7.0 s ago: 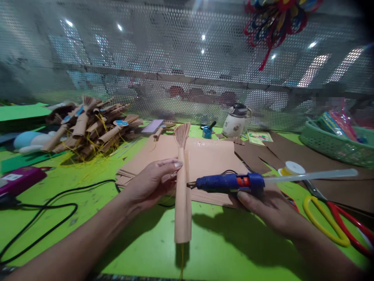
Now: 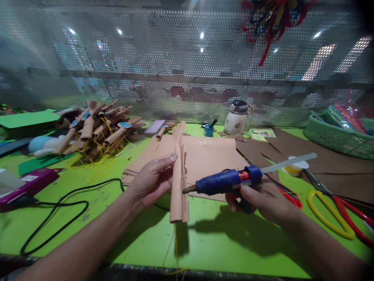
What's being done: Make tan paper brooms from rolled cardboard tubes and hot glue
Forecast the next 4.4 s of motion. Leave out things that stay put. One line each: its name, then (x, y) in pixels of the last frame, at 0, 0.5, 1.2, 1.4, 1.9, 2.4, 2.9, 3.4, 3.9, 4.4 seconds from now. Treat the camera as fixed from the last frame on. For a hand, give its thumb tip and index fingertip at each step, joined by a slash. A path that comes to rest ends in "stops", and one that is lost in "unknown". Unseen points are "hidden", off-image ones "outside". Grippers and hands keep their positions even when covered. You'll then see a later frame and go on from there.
tan paper broom: (179, 176) (175, 171) (171, 168) (172, 169) (172, 171) (178, 174) (177, 172) (184, 175) (184, 180) (204, 226)
blue hot glue gun: (230, 182) (234, 195) (225, 196) (231, 186) (224, 194) (228, 182) (231, 192) (228, 153) (212, 153) (214, 158)
left hand: (177, 161)/(180, 156) (173, 158)/(178, 153) (169, 155)/(175, 149) (170, 156)/(176, 150) (173, 158)/(179, 155) (177, 160)/(181, 158) (176, 159)/(179, 157) (187, 167)/(185, 166) (191, 172)/(192, 172) (219, 224)/(215, 226)
right hand: (240, 192)/(234, 207) (251, 204)/(247, 218) (242, 197)/(230, 214) (246, 188)/(228, 200) (241, 197)/(230, 214) (234, 194)/(228, 207) (245, 196)/(237, 212) (227, 162)/(226, 157) (216, 162)/(216, 155) (254, 205)/(239, 198)

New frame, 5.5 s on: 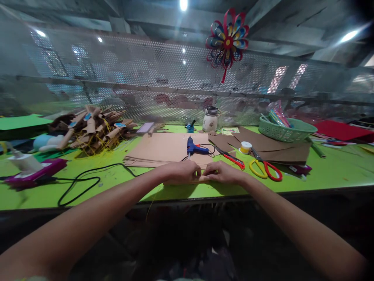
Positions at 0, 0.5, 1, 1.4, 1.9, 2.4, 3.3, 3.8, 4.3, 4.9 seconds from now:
tan paper broom: (200, 180) (200, 179) (202, 181) (199, 182) (191, 182) (192, 183) (190, 182) stops
left hand: (200, 180)/(199, 180) (199, 180)/(201, 179) (201, 182)/(200, 184) (195, 180)/(196, 182) (178, 181)/(178, 185) (175, 184)/(181, 183) (172, 184)/(176, 187) (174, 185)/(178, 182) (174, 183)/(177, 185) (174, 179)/(177, 183)
right hand: (205, 179)/(204, 180) (204, 180)/(205, 181) (204, 181)/(208, 185) (204, 182)/(205, 184) (204, 181)/(204, 185) (205, 182)/(206, 188) (202, 182)/(207, 188) (201, 180)/(208, 186) (202, 181)/(208, 186) (201, 180)/(201, 180)

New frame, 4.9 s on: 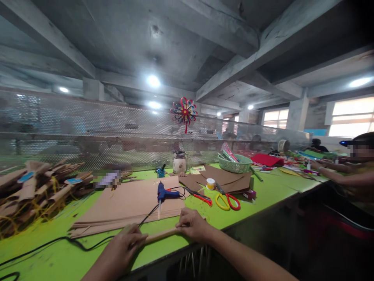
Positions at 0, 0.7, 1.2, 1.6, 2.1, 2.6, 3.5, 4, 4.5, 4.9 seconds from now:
tan paper broom: (164, 234) (165, 233) (166, 233) (165, 234) (165, 234) (165, 234) (171, 232) (175, 235) (168, 217) (143, 231)
left hand: (146, 238)/(148, 243) (149, 234)/(144, 243) (149, 235)/(151, 241) (150, 235)/(152, 240) (149, 236)/(152, 239) (150, 237)/(153, 238) (163, 234)/(161, 239) (166, 237)/(169, 235) (160, 226)/(159, 228) (144, 228)/(147, 225)
right hand: (176, 231)/(176, 230) (175, 230)/(176, 230) (175, 230)/(173, 227) (174, 232)/(173, 229) (175, 230)/(172, 227) (175, 230)/(174, 228) (177, 232)/(175, 230) (180, 227)/(176, 228) (193, 205)/(192, 207) (166, 251)/(165, 264)

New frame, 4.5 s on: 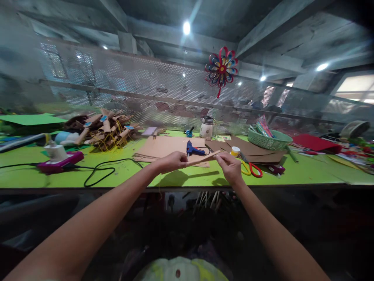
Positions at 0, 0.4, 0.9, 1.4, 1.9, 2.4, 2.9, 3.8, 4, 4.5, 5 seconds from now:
tan paper broom: (195, 162) (177, 164) (177, 166) (178, 170) (176, 167) (175, 171) (171, 152) (170, 155) stops
left hand: (188, 166)/(187, 168) (178, 163)/(180, 162) (177, 168)/(179, 163) (178, 171)/(177, 167) (178, 172)/(176, 165) (177, 179)/(179, 176) (174, 156)/(175, 156) stops
right hand: (217, 158)/(215, 160) (193, 180)/(191, 187) (180, 193)/(175, 206) (177, 201)/(174, 208) (174, 198)/(173, 203) (175, 204)/(173, 211) (195, 152)/(194, 150) (195, 149)/(195, 157) (195, 151)/(193, 156) (195, 152)/(192, 155) (195, 152)/(195, 156)

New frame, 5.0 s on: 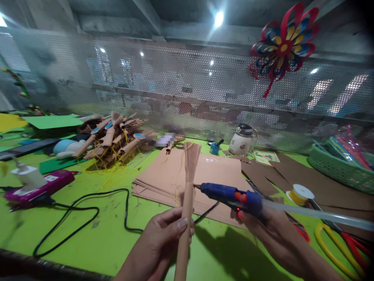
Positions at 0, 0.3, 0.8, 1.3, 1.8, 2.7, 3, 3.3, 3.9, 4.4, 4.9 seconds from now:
blue hot glue gun: (232, 197) (231, 205) (232, 200) (233, 197) (232, 203) (237, 198) (233, 203) (234, 198) (234, 210) (233, 217) (234, 216)
left hand: (190, 222)/(192, 214) (188, 221)/(190, 215) (189, 224)/(191, 219) (190, 224)/(191, 218) (189, 223)/(188, 218) (190, 222)/(187, 217) (190, 223)/(185, 217) (193, 222)/(187, 217) stops
right hand: (240, 217)/(238, 224) (239, 225)/(235, 227) (242, 217)/(239, 226) (242, 215)/(241, 225) (238, 218)/(234, 218) (242, 215)/(242, 226) (240, 218)/(241, 228) (242, 216)/(243, 226) (243, 228)/(241, 235) (245, 238)/(241, 242) (246, 236)/(246, 242)

